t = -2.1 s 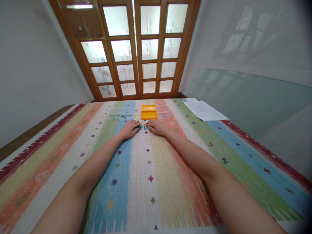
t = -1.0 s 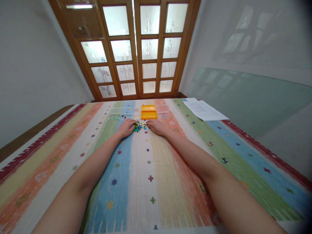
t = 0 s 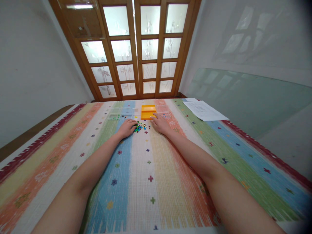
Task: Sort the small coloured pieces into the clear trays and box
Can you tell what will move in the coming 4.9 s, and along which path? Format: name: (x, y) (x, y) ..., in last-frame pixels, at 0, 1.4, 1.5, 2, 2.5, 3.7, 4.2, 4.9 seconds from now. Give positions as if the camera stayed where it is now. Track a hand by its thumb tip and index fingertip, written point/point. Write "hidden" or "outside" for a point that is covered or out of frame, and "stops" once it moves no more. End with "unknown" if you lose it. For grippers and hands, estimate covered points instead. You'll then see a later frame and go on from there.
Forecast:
left hand: (136, 127)/(140, 125) (139, 127)/(142, 125) (139, 127)/(143, 125) (144, 130)/(149, 127) (143, 131)/(148, 129) (142, 131)/(146, 129) (143, 131)/(147, 129) (144, 133)/(149, 130)
right hand: (152, 121)/(150, 119) (150, 123)/(148, 121) (150, 123)/(147, 121) (148, 125)/(146, 124) (152, 122)/(150, 123) (150, 128)/(150, 128) (149, 128)/(148, 129) (164, 114)/(162, 112)

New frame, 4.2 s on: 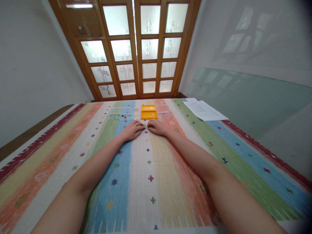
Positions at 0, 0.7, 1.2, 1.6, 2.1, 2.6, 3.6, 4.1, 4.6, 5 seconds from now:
small blue piece: hidden (149, 130) (149, 130) (149, 129) (151, 124) (158, 118) hidden hidden hidden hidden
left hand: (143, 131)/(147, 129) (144, 133)/(149, 130) (142, 131)/(146, 128) (141, 130)/(144, 128) (141, 130)/(144, 128) (141, 129)/(144, 128) (147, 133)/(150, 128) (147, 132)/(151, 129) (146, 130)/(149, 127) (134, 120)/(136, 117)
right hand: (149, 128)/(148, 129) (164, 114)/(162, 112) (157, 119)/(154, 119) (150, 131)/(149, 130) (152, 126)/(152, 126) (159, 117)/(156, 116) stops

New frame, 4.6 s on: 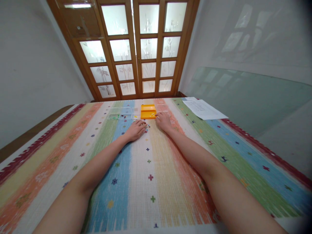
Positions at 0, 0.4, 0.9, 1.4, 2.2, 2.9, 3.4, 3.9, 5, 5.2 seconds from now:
small green piece: hidden hidden hidden (135, 124) (124, 118) (116, 116) hidden hidden hidden hidden
left hand: (145, 129)/(149, 126) (133, 120)/(136, 117) (131, 121)/(133, 121) (134, 125)/(138, 123) (124, 117)/(126, 114) (115, 117)/(114, 111) (128, 122)/(130, 121) (131, 126)/(134, 125) stops

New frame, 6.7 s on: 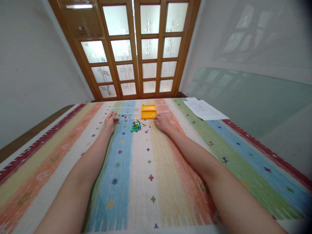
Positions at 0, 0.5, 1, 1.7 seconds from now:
left hand: (116, 116)/(115, 112) (129, 128)/(129, 126) (130, 128)/(129, 127) (128, 123)/(127, 123)

